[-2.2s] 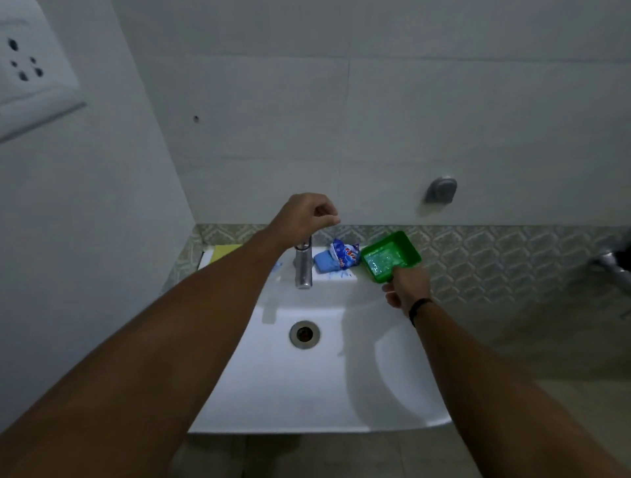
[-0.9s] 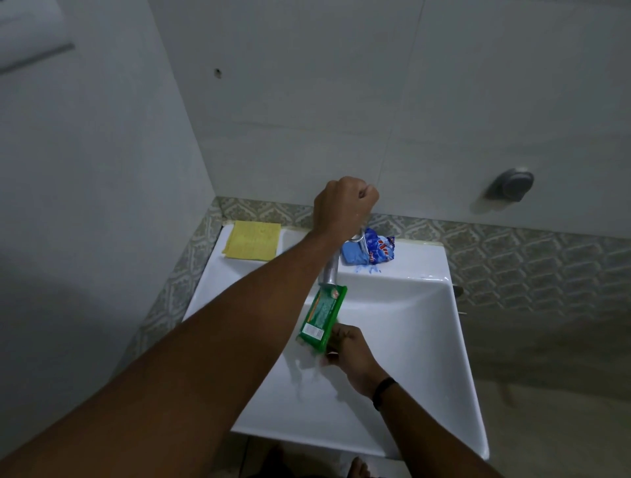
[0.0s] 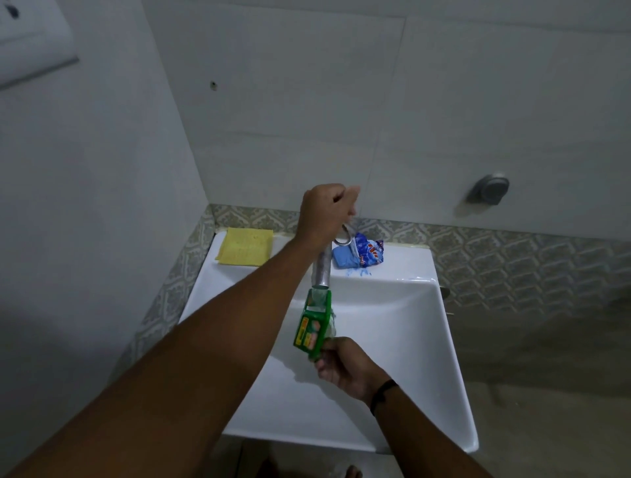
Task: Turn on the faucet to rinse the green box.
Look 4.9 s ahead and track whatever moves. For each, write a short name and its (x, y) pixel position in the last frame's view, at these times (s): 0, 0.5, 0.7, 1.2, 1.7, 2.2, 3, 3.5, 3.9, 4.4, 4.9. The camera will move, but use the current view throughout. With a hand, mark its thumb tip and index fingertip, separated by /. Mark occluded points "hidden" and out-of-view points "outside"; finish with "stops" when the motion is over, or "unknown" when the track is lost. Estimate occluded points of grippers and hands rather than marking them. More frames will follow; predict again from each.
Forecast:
green plastic box: (314, 324) (324, 321) (315, 314) (325, 328) (325, 320) (316, 322) (314, 320) (308, 324) (316, 311) (330, 320) (324, 316)
left hand: (352, 188)/(350, 211) (328, 348)/(313, 288) (323, 341)/(309, 297) (320, 304)/(330, 320) (329, 318)/(309, 298) (320, 306)/(307, 304) (317, 302)/(304, 305) (305, 322)/(328, 330) (305, 298)/(313, 309) (336, 348)/(325, 300) (325, 340)/(312, 296)
right hand: (320, 347)/(305, 348) (326, 336)/(330, 349) (325, 324)/(330, 346) (338, 333)/(326, 343) (339, 334)/(327, 336) (333, 308)/(327, 326) (331, 320)/(331, 326) (327, 309)/(324, 304) (351, 319)/(335, 320) (345, 339)/(333, 332) (341, 330)/(335, 323)

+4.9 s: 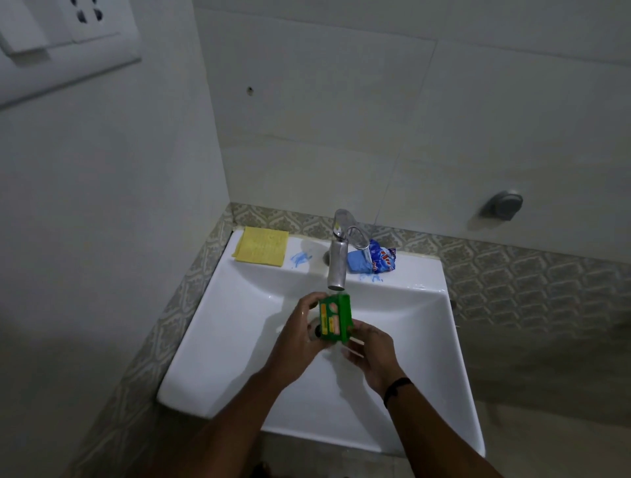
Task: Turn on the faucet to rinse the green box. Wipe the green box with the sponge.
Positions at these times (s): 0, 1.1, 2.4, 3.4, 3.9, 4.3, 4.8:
left hand: (336, 341)/(326, 296) (329, 312)/(324, 313) (314, 306)/(322, 303) (313, 294)/(332, 314) (318, 309)/(342, 324) (339, 323)/(318, 303) (342, 346)/(332, 304)
right hand: (351, 332)/(345, 326) (362, 320)/(341, 336) (381, 318)/(339, 329) (327, 339)/(340, 321) (335, 312)/(342, 309) (376, 248)/(369, 253) (335, 233)/(352, 266)

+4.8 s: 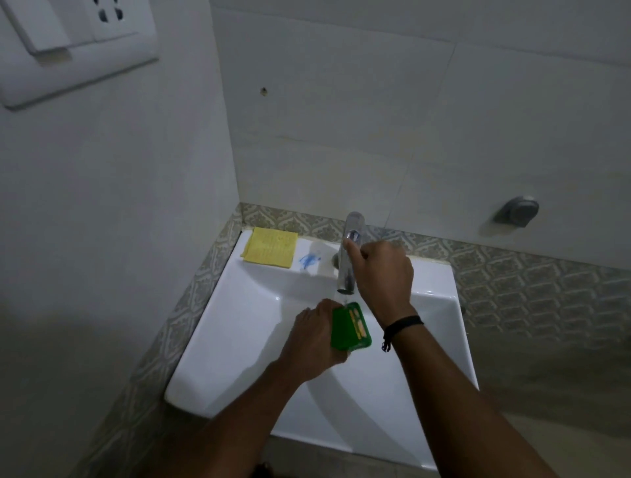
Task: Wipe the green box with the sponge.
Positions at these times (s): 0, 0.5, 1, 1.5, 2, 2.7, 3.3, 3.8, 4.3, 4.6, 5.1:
green plastic box: (350, 327) (314, 352) (273, 326) (294, 321) (311, 347) (326, 335) (318, 324) (327, 334) (326, 340) (330, 338) (335, 336)
yellow sponge cloth: (270, 247) (256, 244) (267, 255) (309, 327) (320, 363) (345, 312) (330, 313) (326, 335) (327, 341) (341, 331) (342, 337)
left hand: (350, 350)/(340, 308) (328, 335)/(316, 316) (275, 304)/(287, 314) (291, 294)/(313, 308) (309, 316)/(330, 337) (322, 302)/(344, 320) (311, 295)/(335, 309) (319, 307)/(343, 322) (323, 312)/(344, 331) (326, 306)/(346, 323) (329, 306)/(346, 326)
right hand: (346, 237)/(362, 270) (257, 268)/(265, 230) (285, 266)/(274, 258) (305, 330)/(296, 337) (336, 358)/(310, 348) (341, 318)/(332, 322) (322, 337)/(329, 341) (335, 345)/(331, 348) (332, 342)/(326, 345) (336, 332)/(339, 344) (335, 341)/(335, 350)

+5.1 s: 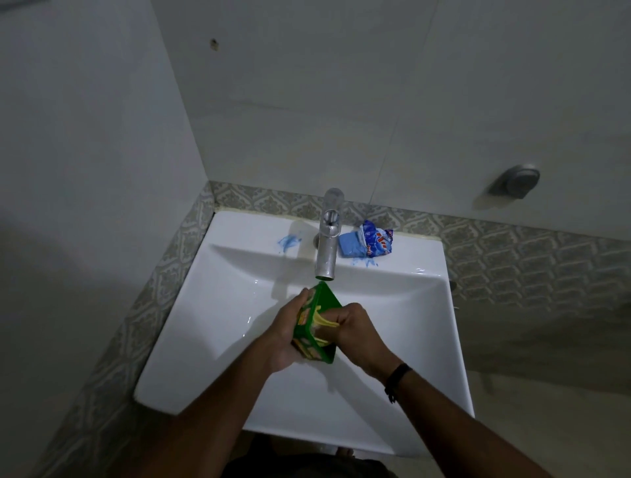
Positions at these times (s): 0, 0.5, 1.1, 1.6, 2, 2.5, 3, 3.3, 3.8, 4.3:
green plastic box: (317, 322) (303, 331) (316, 333) (306, 333) (309, 323) (315, 340) (310, 307) (305, 305) (319, 334) (317, 331)
yellow sponge cloth: (322, 324) (321, 314) (318, 292) (298, 320) (305, 332) (312, 301) (296, 360) (334, 335) (329, 296) (322, 310)
left hand: (310, 291)/(328, 312) (308, 299)/(325, 323) (313, 289)/(333, 318) (298, 287)/(321, 306) (293, 286)/(319, 308) (308, 296)/(326, 315) (293, 267)/(314, 290) (287, 267)/(312, 280) (314, 289)/(326, 306) (292, 289)/(311, 304)
right hand: (315, 329)/(315, 338) (330, 328)/(336, 321) (331, 302)/(318, 286) (325, 328)/(308, 326) (331, 345)/(314, 341) (327, 312)/(326, 311) (320, 367)/(312, 363) (345, 337)/(333, 329) (338, 302)/(327, 289) (335, 311)/(324, 306)

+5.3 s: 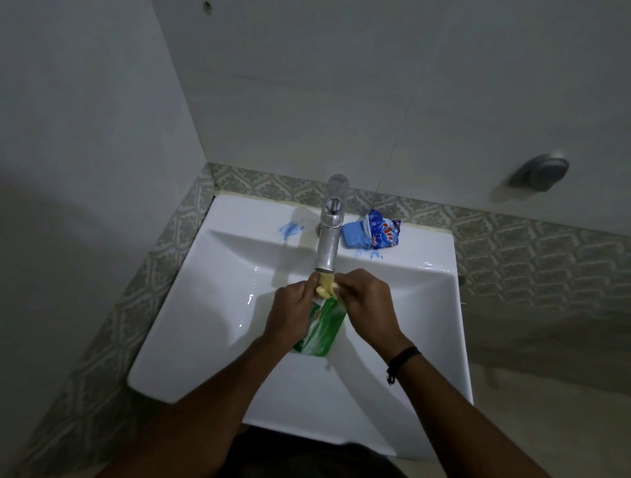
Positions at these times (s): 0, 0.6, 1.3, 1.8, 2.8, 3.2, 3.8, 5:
green plastic box: (320, 328) (322, 294) (308, 301) (313, 298) (321, 313) (329, 306) (311, 294) (314, 313)
yellow sponge cloth: (326, 287) (313, 314) (333, 299) (329, 296) (347, 283) (340, 284) (313, 303) (316, 309)
left hand: (314, 275)/(315, 304) (297, 263)/(313, 279) (294, 301)/(297, 300) (301, 293)/(304, 293) (319, 273)/(343, 301) (313, 271)/(336, 282) (299, 262)/(328, 281) (316, 280)/(332, 305)
right hand: (339, 288)/(327, 286) (332, 322)/(317, 313) (347, 310)/(338, 302) (343, 306)/(333, 300) (333, 287)/(333, 287) (344, 281)/(324, 287) (319, 312)/(320, 320) (326, 315)/(327, 308)

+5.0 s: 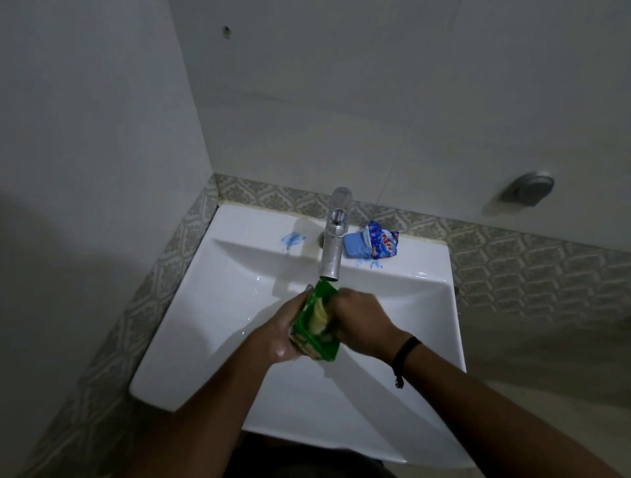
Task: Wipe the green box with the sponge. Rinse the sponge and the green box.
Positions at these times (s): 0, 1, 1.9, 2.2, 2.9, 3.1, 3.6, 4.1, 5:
green plastic box: (317, 321) (316, 316) (323, 320) (321, 322) (326, 317) (322, 312) (308, 302) (311, 300) (322, 306)
yellow sponge cloth: (318, 317) (319, 305) (328, 338) (329, 327) (345, 285) (331, 291) (311, 313) (323, 304) hidden
left hand: (318, 288)/(334, 314) (305, 285)/(333, 304) (310, 281)/(332, 299) (306, 283)/(329, 300) (305, 282)/(327, 295) (304, 275)/(326, 287) (298, 273)/(323, 289) (299, 264)/(321, 278) (334, 281)/(325, 272)
right hand: (329, 323)/(329, 316) (326, 314)/(320, 317) (337, 341)/(335, 345) (338, 331)/(335, 331) (346, 290)/(341, 296) (321, 301)/(318, 316) (312, 328)/(312, 325) (315, 318)/(312, 320) (326, 206)/(348, 223)

